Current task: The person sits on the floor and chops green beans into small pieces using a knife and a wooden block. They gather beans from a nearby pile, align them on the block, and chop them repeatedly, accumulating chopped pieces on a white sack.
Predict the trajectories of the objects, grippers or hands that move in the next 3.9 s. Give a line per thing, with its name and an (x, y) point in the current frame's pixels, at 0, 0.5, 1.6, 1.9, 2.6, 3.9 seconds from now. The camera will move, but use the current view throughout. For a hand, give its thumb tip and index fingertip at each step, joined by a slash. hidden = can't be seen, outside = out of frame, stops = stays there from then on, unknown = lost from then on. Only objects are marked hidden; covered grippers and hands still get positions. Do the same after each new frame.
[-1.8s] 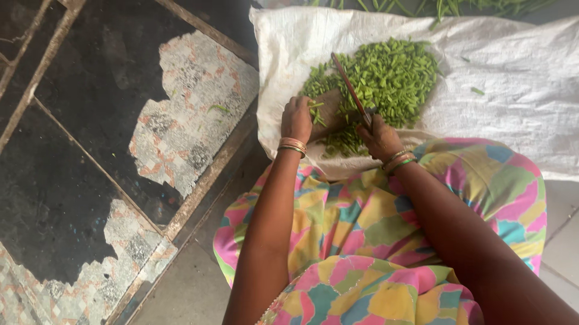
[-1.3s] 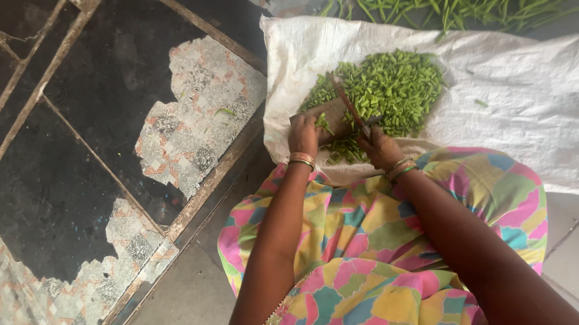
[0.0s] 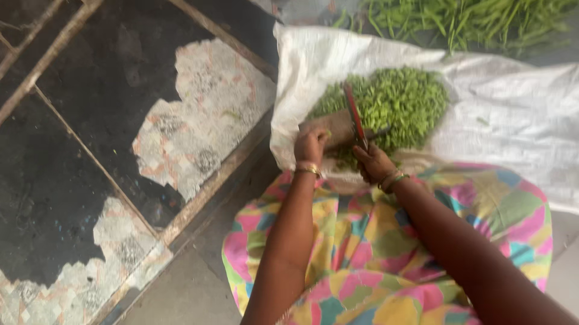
red-bladed knife: (356, 117) (328, 141) (329, 141) (355, 114) (353, 93) (345, 131)
left hand: (328, 135)/(323, 132) (323, 141)/(319, 137) (321, 138)/(319, 137) (321, 132)/(318, 136) (325, 102)/(325, 104) (323, 131)/(323, 132)
right hand: (357, 154)/(359, 156) (348, 171)/(357, 167) (344, 166)/(354, 164) (354, 145)/(358, 150) (346, 130)/(348, 136) (353, 157)/(359, 157)

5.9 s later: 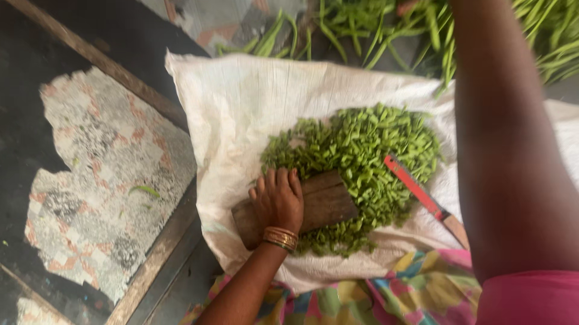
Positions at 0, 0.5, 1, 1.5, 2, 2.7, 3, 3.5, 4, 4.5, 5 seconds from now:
wooden chopping block: (303, 206) (300, 212) (300, 218) (258, 282) (314, 239) stops
handful of whole green beans: hidden hidden hidden outside (323, 308) (305, 307) (336, 321) outside outside outside outside
left hand: (293, 170)/(285, 176) (292, 173)/(286, 180) (290, 179)/(284, 185) (322, 297)/(322, 245) outside/(320, 298) (328, 318)/(329, 293) (347, 317)/(361, 298) (359, 315)/(383, 305) outside outside outside/(380, 319)

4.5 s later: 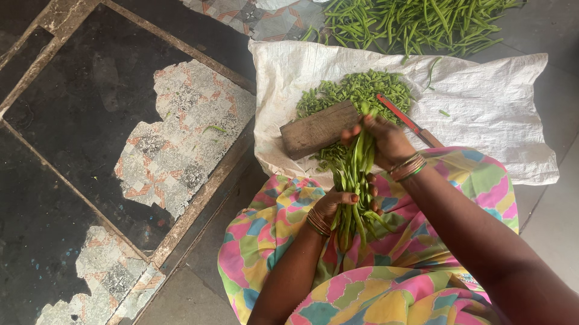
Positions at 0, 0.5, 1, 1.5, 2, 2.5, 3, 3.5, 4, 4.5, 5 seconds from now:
handful of whole green beans: (353, 183) (347, 194) (349, 193) (343, 194) (336, 189) (341, 184) (330, 179) (331, 181) (311, 180) stops
left hand: (355, 198)/(374, 179) (349, 190)/(363, 175) (353, 194)/(367, 179) (346, 188)/(356, 173) (334, 177)/(343, 169) (333, 171)/(340, 158) (320, 169)/(323, 149) (304, 167)/(307, 153) (292, 164)/(295, 153) (299, 164)/(300, 152) (306, 164)/(309, 156)
right hand: (370, 115)/(362, 123) (388, 191)/(390, 181) (378, 150)/(378, 154) (403, 136)/(397, 154) (352, 195)/(354, 181) (359, 150)/(353, 149) (348, 155)/(337, 154) (349, 157)/(339, 156) (365, 142)/(360, 145) (339, 164)/(342, 175) (362, 161)/(367, 164)

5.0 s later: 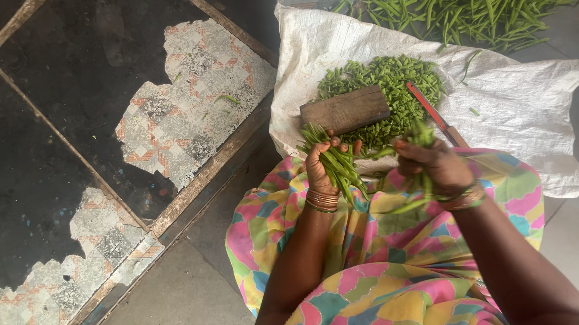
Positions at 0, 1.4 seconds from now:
handful of whole green beans: (336, 163) (368, 174)
left hand: (330, 145)/(333, 136) (370, 160)/(377, 153)
right hand: (398, 149)/(402, 153) (366, 137)/(360, 129)

